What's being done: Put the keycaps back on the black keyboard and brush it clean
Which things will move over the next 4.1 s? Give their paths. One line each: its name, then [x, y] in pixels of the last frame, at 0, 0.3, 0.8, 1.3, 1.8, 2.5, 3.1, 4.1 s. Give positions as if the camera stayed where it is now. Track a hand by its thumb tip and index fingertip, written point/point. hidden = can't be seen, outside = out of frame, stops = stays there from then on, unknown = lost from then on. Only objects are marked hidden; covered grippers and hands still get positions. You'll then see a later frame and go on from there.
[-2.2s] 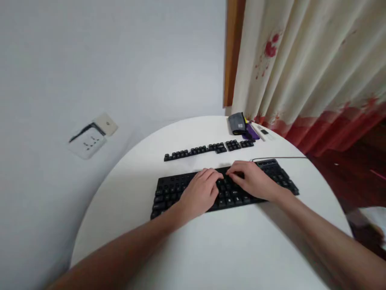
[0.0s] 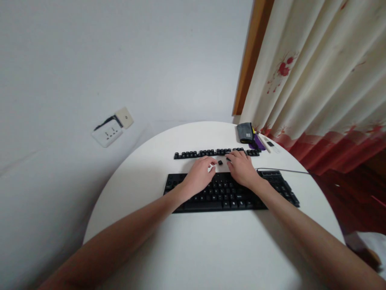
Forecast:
small black keycap: [220, 163] [220, 163] [222, 164] [239, 180] hidden hidden hidden hidden
wide black keycap: [229, 159] [229, 158] [238, 160] [248, 167] [246, 171] [246, 175] [247, 173] [245, 182]
left hand: [214, 167]/[219, 165] [220, 164]/[221, 159] [223, 166]/[226, 167] [235, 183]/[237, 178] [237, 182]/[239, 182] [238, 186]/[240, 186] [239, 187]/[240, 189] [238, 188]/[247, 186]
right hand: [229, 162]/[225, 158] [232, 159]/[230, 156] [241, 163]/[238, 161] [250, 171]/[246, 164] [248, 174]/[244, 171] [247, 177]/[243, 176] [248, 173]/[244, 172] [249, 183]/[243, 181]

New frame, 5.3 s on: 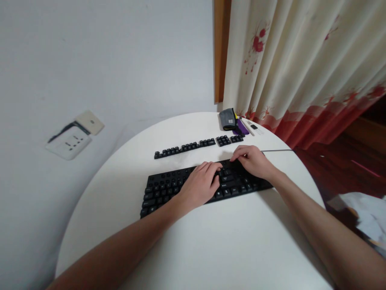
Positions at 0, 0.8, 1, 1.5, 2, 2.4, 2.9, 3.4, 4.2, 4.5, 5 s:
small black keycap: [220, 144] [220, 144] [220, 144] [220, 144] [220, 144] [220, 144] [220, 144] [220, 147] [221, 153] [232, 164] [236, 170]
small black keycap: [224, 143] [224, 143] [224, 143] [224, 143] [224, 143] [224, 143] [224, 143] [228, 146] [230, 151] [232, 149] [239, 152]
left hand: [218, 177]/[224, 170] [223, 179]/[229, 168] [223, 180]/[228, 173] [222, 179]/[227, 174] [221, 179]/[227, 174] [221, 180]/[227, 175] [217, 152]/[219, 145] [219, 152]/[222, 147] [221, 153]/[222, 154] [234, 164]/[235, 164] [237, 169]/[239, 172]
right hand: [241, 159]/[231, 163] [251, 145]/[242, 146] [263, 139]/[253, 137] [259, 142]/[249, 141] [252, 144]/[243, 143] [246, 148]/[237, 144] [230, 150]/[226, 142] [232, 151]/[225, 147] [230, 152]/[228, 152] [232, 150]/[229, 149] [239, 155]/[237, 153]

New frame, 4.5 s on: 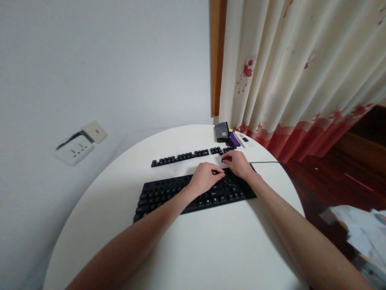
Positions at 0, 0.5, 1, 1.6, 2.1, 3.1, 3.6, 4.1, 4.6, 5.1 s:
small black keycap: [223, 160] [228, 163] [229, 177] [229, 179] hidden hidden hidden hidden hidden hidden
small black keycap: [221, 153] [221, 153] [221, 153] [221, 153] [221, 153] [221, 153] [221, 153] [221, 153] [222, 154] [224, 160]
left hand: [224, 174]/[226, 174] [226, 179]/[228, 182] [227, 181]/[228, 183] [227, 181]/[229, 183] [216, 180]/[230, 184] [216, 181]/[228, 178] [216, 179]/[226, 175] [216, 158]/[220, 150] [222, 159]/[223, 156] [224, 161]/[225, 162]
right hand: [224, 161]/[221, 160] [229, 165]/[227, 164] [232, 180]/[228, 179] [232, 180]/[228, 179] [229, 177]/[227, 171] [229, 176]/[229, 171] [231, 159]/[229, 157] [229, 159]/[226, 150] [230, 157]/[226, 151] [229, 160]/[226, 156]

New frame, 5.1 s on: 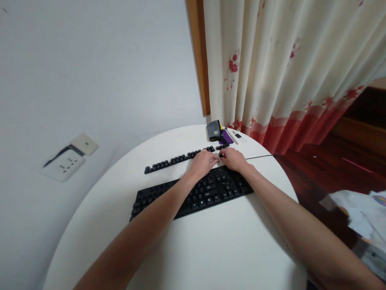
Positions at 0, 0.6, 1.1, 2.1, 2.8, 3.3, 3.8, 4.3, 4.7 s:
small black keycap: [217, 160] [227, 172] [229, 176] hidden hidden hidden hidden hidden hidden
small black keycap: [221, 155] [226, 143] [227, 147] [231, 169] [232, 171] [231, 171] [232, 172] hidden hidden
left hand: [217, 160]/[218, 161] [227, 173]/[229, 173] [230, 177]/[231, 178] [230, 177]/[231, 179] [230, 177]/[231, 179] [230, 177]/[231, 178] [230, 177]/[231, 178] [223, 177]/[231, 177] [220, 179]/[231, 180]
right hand: [222, 158]/[219, 155] [227, 145]/[223, 144] [229, 144]/[225, 148] [234, 172]/[231, 173] [235, 171]/[232, 174] [234, 171]/[231, 173] [235, 172]/[232, 174] [235, 172]/[234, 165] [237, 174]/[235, 165]

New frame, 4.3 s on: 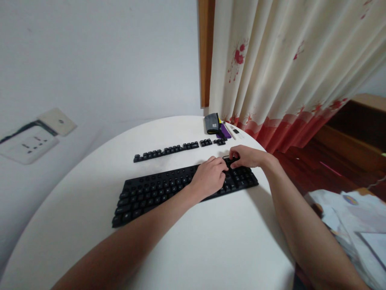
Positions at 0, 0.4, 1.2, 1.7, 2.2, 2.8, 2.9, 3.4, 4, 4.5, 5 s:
small black keycap: hidden [220, 144] [221, 144] [214, 151] [207, 156] [206, 158] [207, 158] [223, 161] [237, 168] hidden hidden
small black keycap: hidden [224, 143] [219, 147] [217, 150] [210, 156] [212, 157] [213, 157] [232, 141] stops
left hand: [221, 171]/[229, 172] [218, 173]/[228, 175] [218, 170]/[227, 169] [210, 160]/[216, 157] [207, 157]/[209, 157] [207, 157]/[208, 157] [207, 157]/[209, 157] [223, 162]/[226, 159] [237, 168]/[239, 167] [238, 168]/[240, 169] [232, 173]/[241, 167]
right hand: [232, 167]/[231, 160] [234, 169]/[232, 160] [223, 145]/[220, 141] [217, 152]/[212, 150] [213, 158]/[207, 157] [212, 158]/[211, 158] [212, 158]/[212, 158] [231, 140]/[229, 140] [229, 140]/[227, 141] [229, 142]/[227, 142] [231, 143]/[229, 143]

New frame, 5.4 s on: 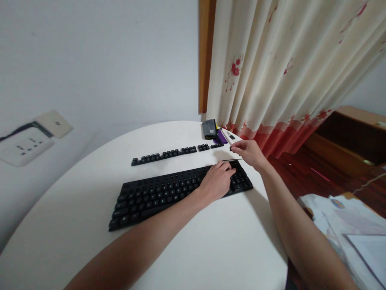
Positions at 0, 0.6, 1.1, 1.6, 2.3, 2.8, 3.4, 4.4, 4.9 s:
small black keycap: [232, 148] [238, 168] [237, 169] hidden hidden hidden hidden hidden hidden
left hand: [228, 176]/[237, 171] [228, 176]/[237, 172] [230, 176]/[236, 175] [231, 178]/[235, 173] [230, 177]/[236, 174] [211, 162]/[220, 162] [105, 200]/[110, 198] [120, 161]/[125, 161] [125, 167]/[129, 166]
right hand: [231, 148]/[230, 149] [240, 169]/[237, 169] [239, 171]/[237, 169] [238, 171]/[233, 170] [249, 167]/[241, 163] [245, 172]/[238, 173] [245, 173]/[240, 175] [247, 170]/[242, 170] [239, 164]/[236, 161]

